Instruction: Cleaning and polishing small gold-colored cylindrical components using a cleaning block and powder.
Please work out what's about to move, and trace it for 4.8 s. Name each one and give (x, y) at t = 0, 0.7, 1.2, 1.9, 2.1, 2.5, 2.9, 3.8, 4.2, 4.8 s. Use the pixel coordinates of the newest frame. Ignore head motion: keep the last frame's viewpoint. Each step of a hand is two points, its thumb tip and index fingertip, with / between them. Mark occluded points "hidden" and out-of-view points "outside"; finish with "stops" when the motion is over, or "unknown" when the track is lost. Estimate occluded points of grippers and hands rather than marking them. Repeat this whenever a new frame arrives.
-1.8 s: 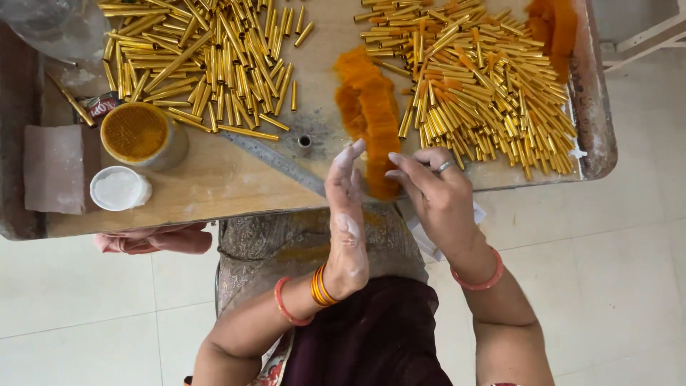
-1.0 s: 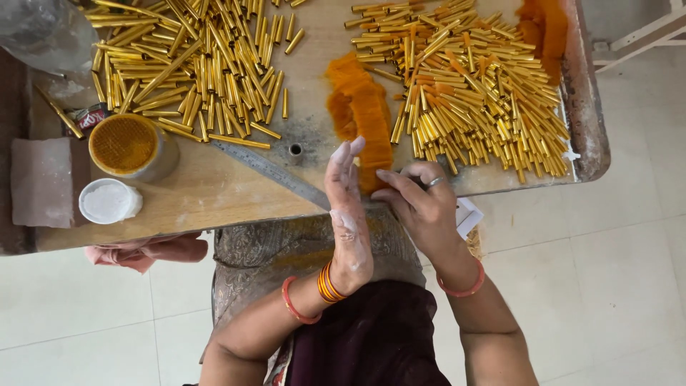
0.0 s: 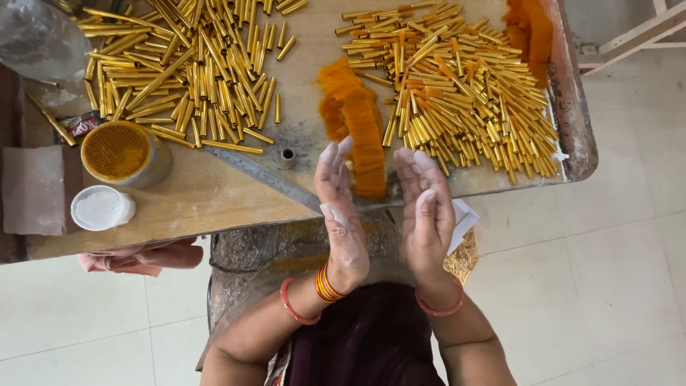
steel ruler: (265, 178) (265, 178) (265, 178) (303, 229) (341, 217) (399, 215) (449, 229) (438, 206) (424, 142) (397, 81)
small white powder cup: (101, 208) (101, 208) (101, 208) (101, 208) (101, 208) (101, 208) (315, 245) (380, 187) (357, 250) (353, 270)
left hand: (327, 210)/(329, 144) (335, 209)/(325, 134) (344, 257)/(335, 230) (345, 300)/(360, 293) (276, 285)/(277, 278) (152, 198)/(71, 180) (338, 254)/(312, 206) (387, 202)/(370, 159) (365, 260)/(348, 221) (364, 288)/(356, 247)
right hand: (416, 193)/(408, 161) (451, 193)/(430, 126) (380, 174)/(384, 160) (344, 262)/(336, 218) (367, 249)/(357, 225) (417, 246)/(414, 210) (460, 247)/(461, 221) (452, 223)/(442, 202) (438, 161)/(434, 136) (411, 102)/(405, 77)

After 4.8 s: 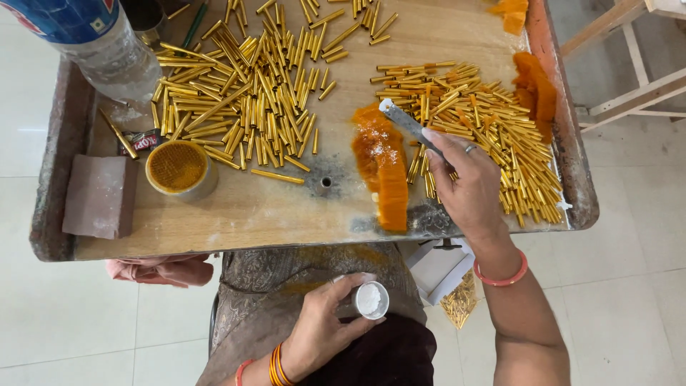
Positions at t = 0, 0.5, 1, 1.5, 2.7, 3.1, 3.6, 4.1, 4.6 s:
steel ruler: (420, 133) (441, 174) (447, 214) (448, 224) (447, 229) (445, 209) (425, 128) (447, 225) (433, 242)
small white powder cup: (370, 300) (371, 301) (373, 302) (372, 301) (367, 297) (362, 298) (354, 301) (354, 262) (389, 217)
left hand: (378, 319)/(371, 278) (378, 320)/(372, 280) (378, 318)/(372, 280) (377, 317)/(370, 279) (373, 314)/(365, 275) (371, 315)/(363, 276) (362, 318)/(354, 277) (363, 278)/(351, 239) (395, 234)/(385, 196)
right hand: (430, 151)/(427, 131) (448, 191)/(449, 169) (452, 228)/(456, 205) (451, 237)/(456, 212) (451, 244)/(452, 227) (451, 221)/(458, 196) (434, 140)/(433, 120) (460, 236)/(459, 217) (449, 266)/(439, 247)

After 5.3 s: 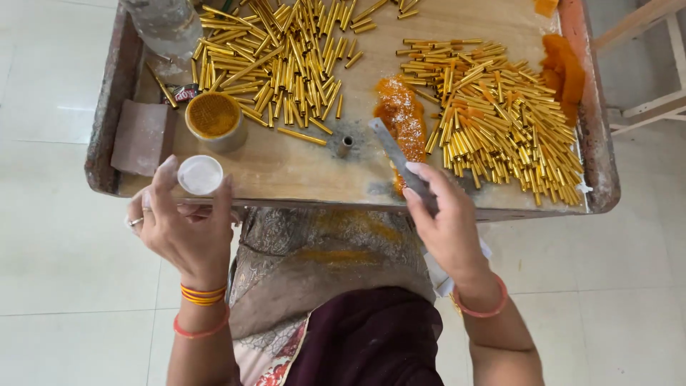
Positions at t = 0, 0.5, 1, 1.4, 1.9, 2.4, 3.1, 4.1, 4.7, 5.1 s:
steel ruler: (401, 163) (353, 223) (312, 170) (290, 166) (300, 171) stops
left hand: (227, 181)/(173, 165) (336, 237)/(350, 209) (326, 215)/(330, 187) (329, 203)/(321, 176) (400, 237)/(404, 202) (400, 221)/(385, 177) (364, 192)/(367, 151) (413, 191)/(416, 156) (407, 184)/(414, 164) (404, 184)/(412, 167)
right hand: (405, 193)/(413, 164) (370, 244)/(371, 223) (338, 224)/(333, 196) (403, 204)/(415, 180) (418, 188)/(415, 175) (411, 193)/(412, 174) (465, 196)/(461, 159) (430, 179)/(425, 167) (425, 186)/(430, 171) (429, 185)/(433, 172)

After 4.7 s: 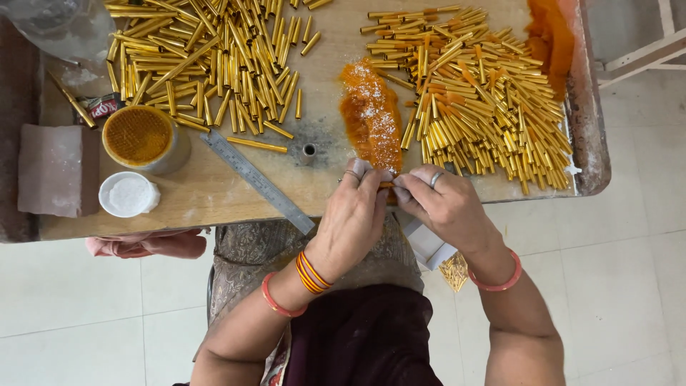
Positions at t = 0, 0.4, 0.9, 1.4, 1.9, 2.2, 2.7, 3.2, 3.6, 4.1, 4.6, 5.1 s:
long gold tube: (257, 145) (257, 145) (257, 145) (257, 145) (257, 145) (257, 145) (251, 129) (245, 111) (348, 257) (380, 261) (357, 266) (355, 263)
small rolled orange piece: (388, 184) (390, 187) (412, 198) (394, 272) (376, 300) (399, 271) (396, 261) (397, 259) (405, 257) (399, 293) (405, 266) (388, 268)
left hand: (378, 196)/(386, 174) (375, 196)/(383, 177) (379, 203)/(385, 184) (385, 258)/(385, 255) (357, 281)/(365, 283) (263, 191)/(268, 178) (251, 168)/(259, 170) (240, 128)/(252, 80) (339, 276)/(335, 238) (378, 273)/(390, 271) (338, 273)/(353, 261) (334, 269)/(349, 257)
right hand: (400, 195)/(404, 179) (403, 194)/(408, 182) (417, 209)/(422, 198) (403, 278)/(398, 267) (370, 290)/(373, 289) (394, 272)/(397, 266) (392, 263)/(394, 257) (395, 261)/(397, 253) (405, 260)/(402, 251) (383, 287)/(392, 280) (401, 264)/(404, 260) (381, 266)/(385, 260)

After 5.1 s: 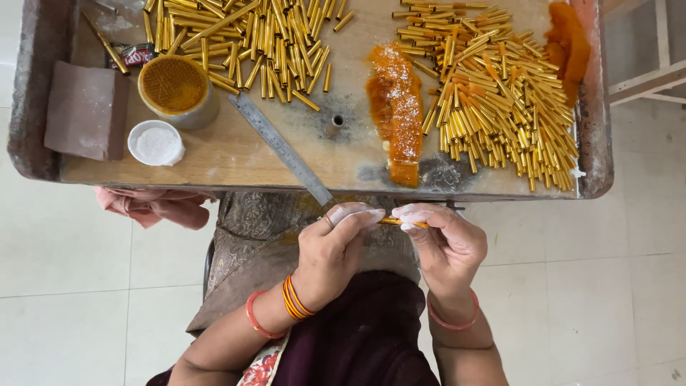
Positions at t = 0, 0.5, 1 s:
small rolled orange piece: (414, 224) (398, 222) (393, 220)

